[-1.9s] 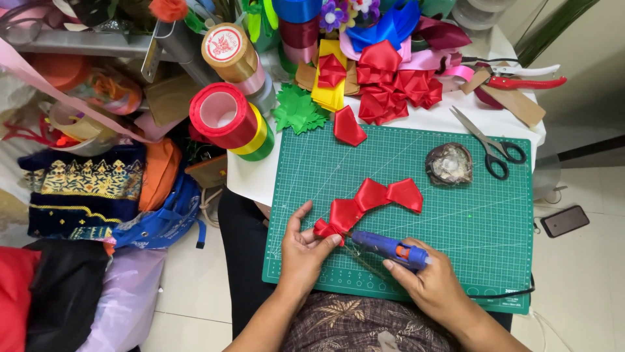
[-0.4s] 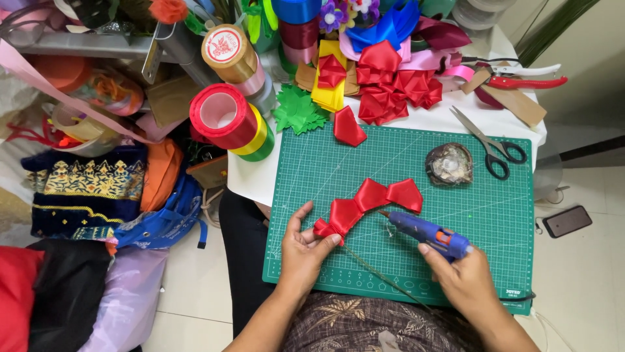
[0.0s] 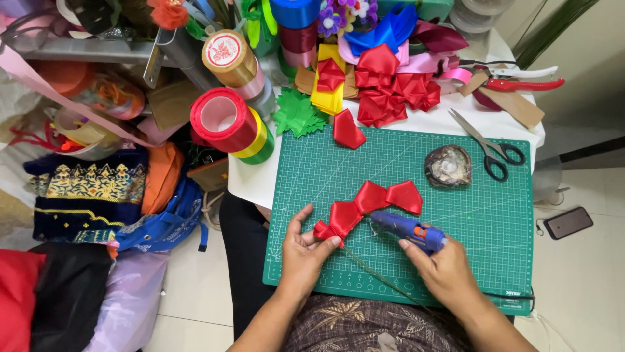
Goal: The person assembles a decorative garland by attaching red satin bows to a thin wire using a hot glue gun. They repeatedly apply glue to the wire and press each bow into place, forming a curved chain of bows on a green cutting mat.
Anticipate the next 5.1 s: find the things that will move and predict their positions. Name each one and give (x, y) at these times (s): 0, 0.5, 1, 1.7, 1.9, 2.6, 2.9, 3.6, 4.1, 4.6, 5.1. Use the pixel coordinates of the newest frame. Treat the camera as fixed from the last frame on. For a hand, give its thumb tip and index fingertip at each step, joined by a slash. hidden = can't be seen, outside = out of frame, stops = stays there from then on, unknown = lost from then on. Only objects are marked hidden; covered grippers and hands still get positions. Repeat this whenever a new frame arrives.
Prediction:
blue hot glue gun: (412, 231) (416, 229) (428, 226) (447, 228) (450, 222) (443, 221) (451, 225) (466, 234) (497, 229) (480, 185) (478, 186)
right hand: (404, 244)/(404, 244) (408, 241)/(408, 237) (420, 239)/(424, 250) (437, 241)/(445, 257) (440, 236)/(445, 252) (435, 234)/(442, 252) (442, 238)/(450, 255) (456, 246)/(457, 258) (483, 243)/(483, 254) (464, 204)/(490, 177) (373, 281)/(378, 258)

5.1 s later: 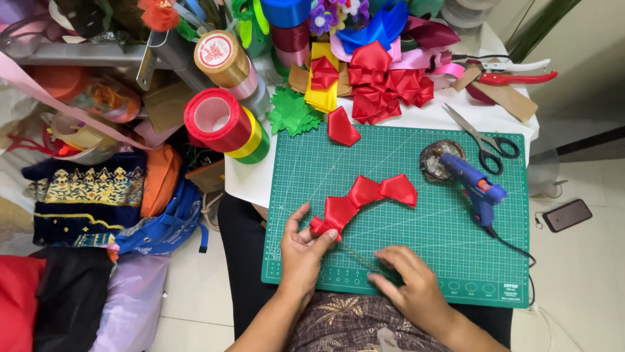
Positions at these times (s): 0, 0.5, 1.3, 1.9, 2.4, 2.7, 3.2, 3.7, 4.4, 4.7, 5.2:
red satin petal chain on a wire stem: (358, 199) (360, 220) (367, 229) (363, 218) (362, 217) (362, 220) stops
left hand: (334, 232)/(309, 204) (333, 220)/(340, 236) (361, 227)/(351, 243) (352, 223)/(353, 238) (348, 227)/(352, 242) (345, 230)/(355, 243) (346, 227)/(360, 249) (342, 220)/(360, 248) (343, 213)/(363, 237) (345, 215)/(364, 235) (343, 215)/(358, 235)
right hand: (370, 278)/(376, 254) (391, 282)/(383, 273) (407, 284)/(398, 281) (408, 274)/(400, 271) (408, 269)/(400, 264) (408, 268)/(398, 263) (405, 265)/(396, 260) (401, 267)/(390, 259) (398, 275)/(390, 263) (400, 271)/(391, 261) (401, 270)/(392, 261)

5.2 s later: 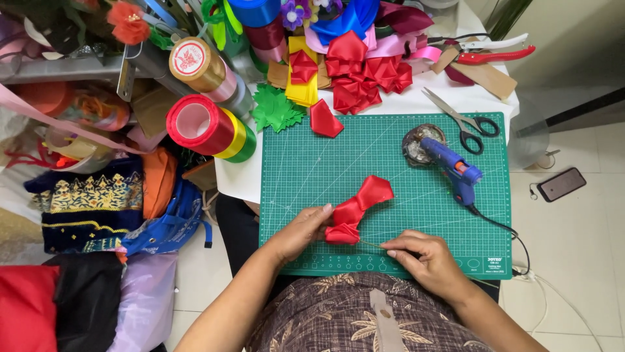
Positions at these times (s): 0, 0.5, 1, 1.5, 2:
left hand: (331, 205)/(348, 223) (343, 245)/(353, 224) (349, 240)/(351, 225) (350, 234)/(347, 228) (351, 232)/(351, 227)

